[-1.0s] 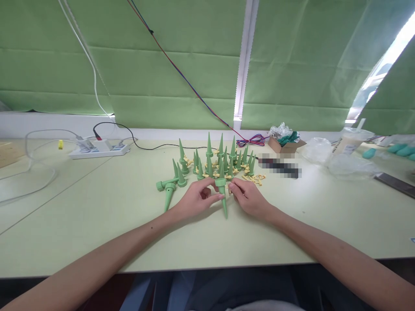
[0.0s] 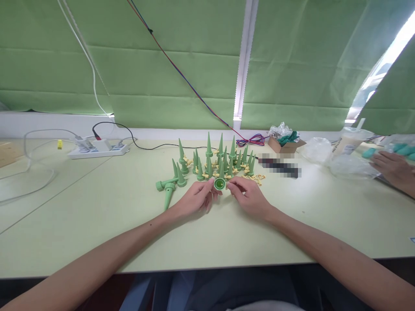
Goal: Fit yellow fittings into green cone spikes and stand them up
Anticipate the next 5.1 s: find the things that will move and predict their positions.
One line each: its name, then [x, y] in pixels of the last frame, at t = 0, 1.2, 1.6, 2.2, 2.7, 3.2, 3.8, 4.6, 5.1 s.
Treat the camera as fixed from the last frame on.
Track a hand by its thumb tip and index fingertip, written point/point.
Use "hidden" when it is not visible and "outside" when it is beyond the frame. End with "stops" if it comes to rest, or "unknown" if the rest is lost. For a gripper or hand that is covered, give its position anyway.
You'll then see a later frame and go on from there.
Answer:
green cone spike: [220, 184] [221, 183] [221, 181] [222, 193] [221, 188] [221, 184] [222, 191] [220, 184] [221, 187]
left hand: [214, 178]/[218, 200] [219, 193]/[223, 188] [217, 183]/[214, 196] [223, 193]/[212, 196] [222, 195]/[219, 190] [220, 188]/[219, 198] [220, 186]/[216, 199] [219, 190]/[218, 189] [219, 184]/[216, 201]

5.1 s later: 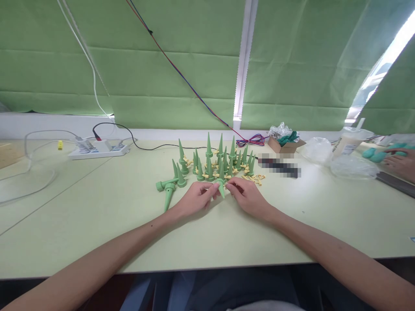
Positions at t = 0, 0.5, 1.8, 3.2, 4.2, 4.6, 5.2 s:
left hand: [219, 184]/[216, 201] [222, 191]/[215, 200] [222, 188]/[217, 191] [224, 197]/[220, 201] [220, 187]/[215, 191] [220, 184]/[218, 202] [223, 192]/[214, 203]
right hand: [228, 184]/[229, 193] [228, 185]/[233, 195] [229, 180]/[236, 194] [228, 185]/[237, 197] [229, 180]/[237, 193] [227, 184]/[233, 196] [227, 185]/[232, 196]

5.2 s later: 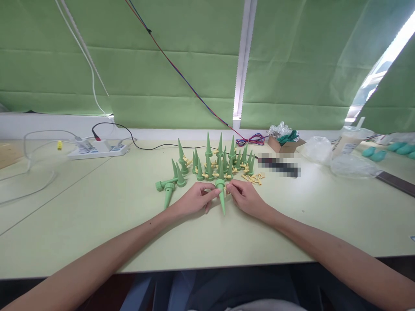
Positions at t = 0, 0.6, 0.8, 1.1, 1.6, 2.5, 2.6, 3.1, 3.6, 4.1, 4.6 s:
left hand: [223, 192]/[213, 203] [222, 191]/[209, 197] [222, 191]/[209, 195] [222, 188]/[215, 194] [222, 187]/[220, 182] [224, 193]/[218, 193] [224, 193]/[219, 193] [223, 192]/[221, 185] stops
right hand: [227, 184]/[232, 196] [227, 181]/[231, 196] [228, 179]/[230, 195] [227, 177]/[230, 194] [222, 186]/[226, 196] [222, 191]/[234, 199] [223, 191]/[236, 198] [225, 193]/[239, 199] [221, 195]/[231, 201] stops

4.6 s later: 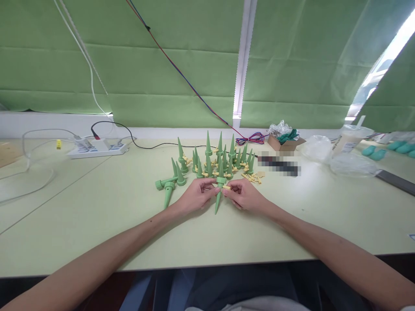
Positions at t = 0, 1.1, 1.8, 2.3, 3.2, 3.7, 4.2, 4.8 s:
left hand: [223, 189]/[222, 184] [226, 191]/[226, 199] [226, 191]/[226, 199] [227, 196]/[228, 197] [227, 200]/[225, 202] [226, 200]/[223, 196] [224, 196]/[222, 183] [221, 187]/[217, 183]
right hand: [220, 192]/[233, 199] [221, 186]/[230, 199] [220, 186]/[228, 201] [220, 187]/[233, 200] [218, 188]/[226, 202] [220, 188]/[226, 202] [231, 176]/[241, 187] [252, 170]/[249, 174]

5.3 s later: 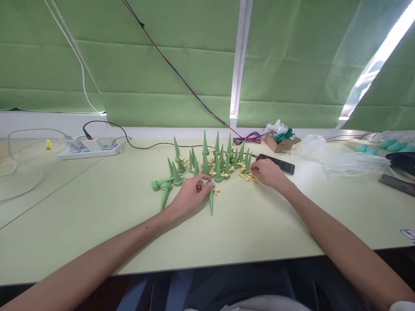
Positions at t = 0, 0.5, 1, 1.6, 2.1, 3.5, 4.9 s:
small yellow screw fitting: hidden [253, 176] [246, 178] [221, 188] [220, 186] [223, 183] [225, 179]
left hand: [213, 183]/[212, 185] [213, 184]/[213, 186] [213, 184]/[213, 186] [219, 194]/[217, 195] [217, 191]/[219, 195] [212, 188]/[215, 190] [212, 183]/[210, 180]
right hand: [256, 172]/[254, 176] [254, 175]/[252, 177] [248, 179]/[249, 182] [221, 191]/[221, 192] [222, 187]/[222, 188] [224, 184]/[224, 186] [227, 180]/[227, 183]

